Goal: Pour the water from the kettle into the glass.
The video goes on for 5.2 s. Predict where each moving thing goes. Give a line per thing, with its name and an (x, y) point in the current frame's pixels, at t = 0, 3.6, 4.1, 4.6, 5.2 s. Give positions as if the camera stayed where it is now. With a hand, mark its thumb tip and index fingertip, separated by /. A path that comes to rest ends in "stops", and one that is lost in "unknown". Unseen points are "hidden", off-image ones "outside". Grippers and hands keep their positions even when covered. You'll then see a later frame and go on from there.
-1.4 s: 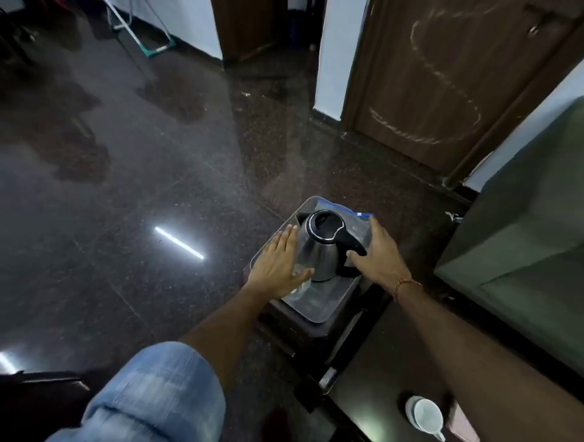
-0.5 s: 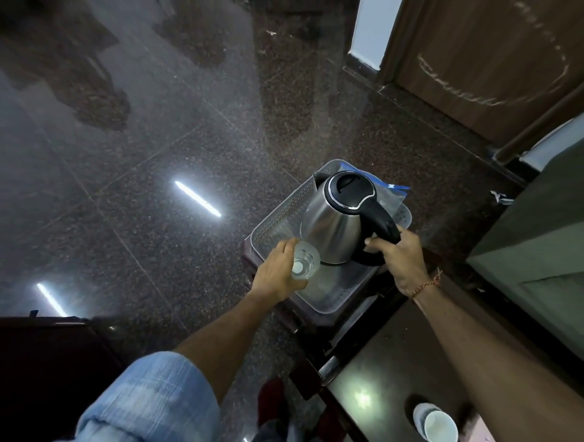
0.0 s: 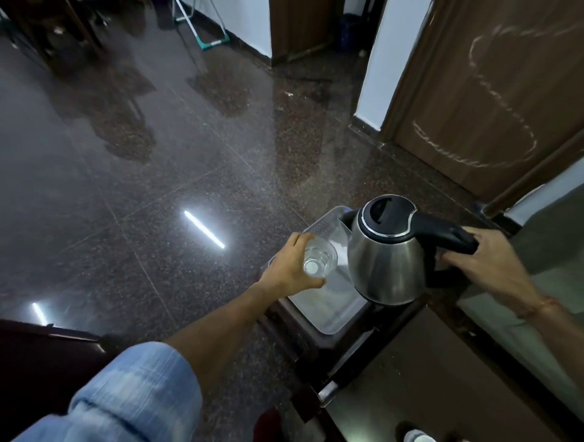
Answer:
steel kettle with black handle: (391, 252) hidden hidden (470, 272) (437, 265)
clear drinking glass: (317, 260) (376, 280) (370, 273) (364, 265) (346, 248)
left hand: (326, 284)/(315, 238) (383, 304)/(378, 243) (377, 299)/(370, 237) (372, 291)/(360, 231) (356, 267)/(340, 212)

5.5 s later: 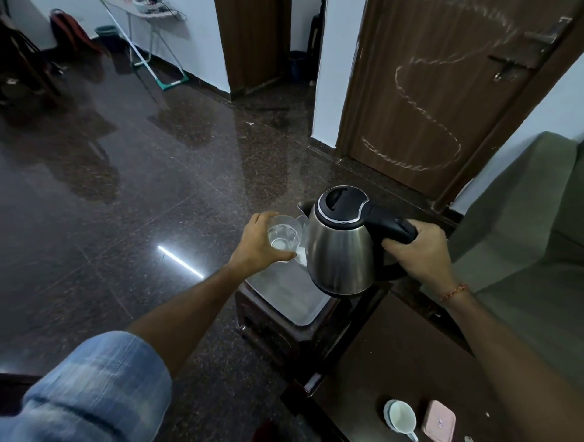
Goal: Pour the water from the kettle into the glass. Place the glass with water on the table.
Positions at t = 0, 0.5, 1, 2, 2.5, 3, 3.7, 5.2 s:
steel kettle with black handle: (344, 242) (299, 254) (294, 261) (298, 270) stops
clear drinking glass: (283, 236) (245, 262) (249, 279) (273, 287) (385, 297) outside outside (545, 420)
left hand: (295, 256)/(277, 215) (259, 281)/(236, 242) (260, 299)/(241, 261) (282, 311)/(272, 270) (384, 324)/(382, 270) outside outside outside/(534, 388)
right hand: (384, 243)/(389, 243) (328, 258)/(333, 264) (316, 268)/(323, 272) (322, 277)/(336, 256) (425, 302)/(448, 271) outside outside outside

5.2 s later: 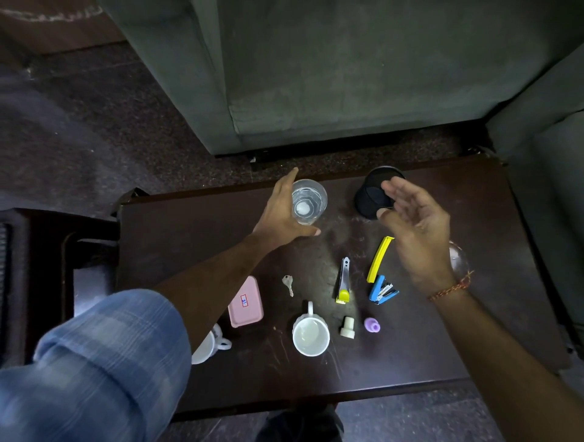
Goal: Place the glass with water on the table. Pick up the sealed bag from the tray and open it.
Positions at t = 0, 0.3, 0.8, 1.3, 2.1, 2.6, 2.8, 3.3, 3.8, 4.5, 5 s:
left hand: (319, 235)/(294, 173) (309, 230)/(275, 161) (65, 149)/outside unknown
right hand: (378, 212)/(390, 179) (349, 199)/(361, 162) (103, 35)/outside unknown

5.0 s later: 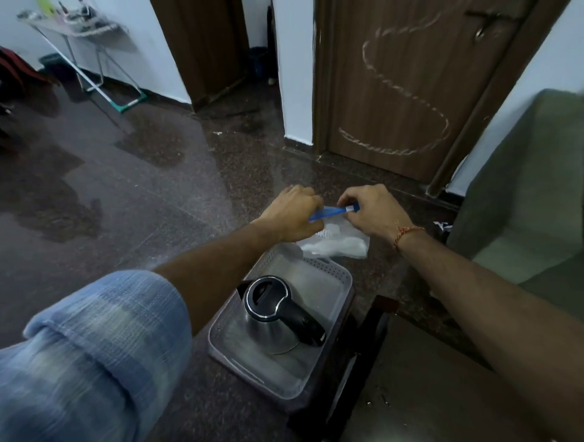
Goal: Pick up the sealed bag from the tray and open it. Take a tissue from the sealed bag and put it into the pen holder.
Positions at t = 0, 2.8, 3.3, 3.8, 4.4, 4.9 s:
clear zip bag with blue seal: (334, 233) outside outside outside outside outside
white tissue: (336, 245) hidden hidden outside outside outside

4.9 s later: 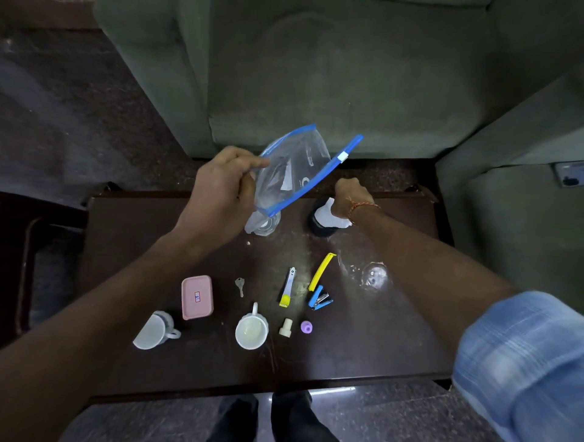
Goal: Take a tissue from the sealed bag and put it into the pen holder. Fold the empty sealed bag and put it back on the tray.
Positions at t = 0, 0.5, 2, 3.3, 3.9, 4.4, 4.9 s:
clear zip bag with blue seal: (294, 171) (300, 167) outside outside (500, 257) (420, 264) (394, 259)

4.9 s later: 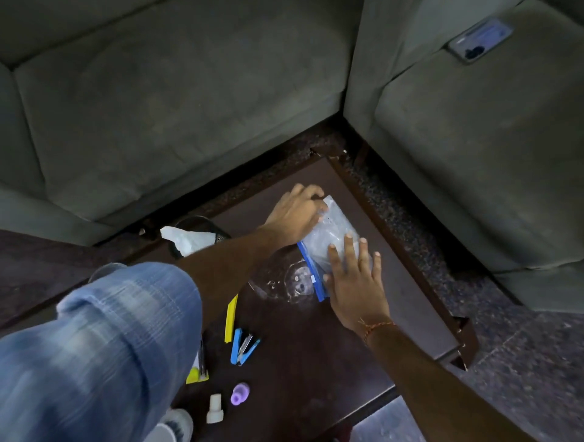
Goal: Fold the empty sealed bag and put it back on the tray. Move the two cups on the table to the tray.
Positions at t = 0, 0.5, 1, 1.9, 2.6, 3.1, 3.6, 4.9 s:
white cup: (171, 429) (171, 429) (171, 429) (171, 429) (164, 436) (152, 436) outside hidden
left hand: (318, 215)/(324, 208) (314, 218)/(324, 206) (281, 231)/(283, 203) outside outside outside outside unknown
right hand: (328, 274)/(334, 244) (326, 280)/(334, 251) (315, 278)/(321, 236) outside outside/(140, 419) outside/(125, 438) outside unknown

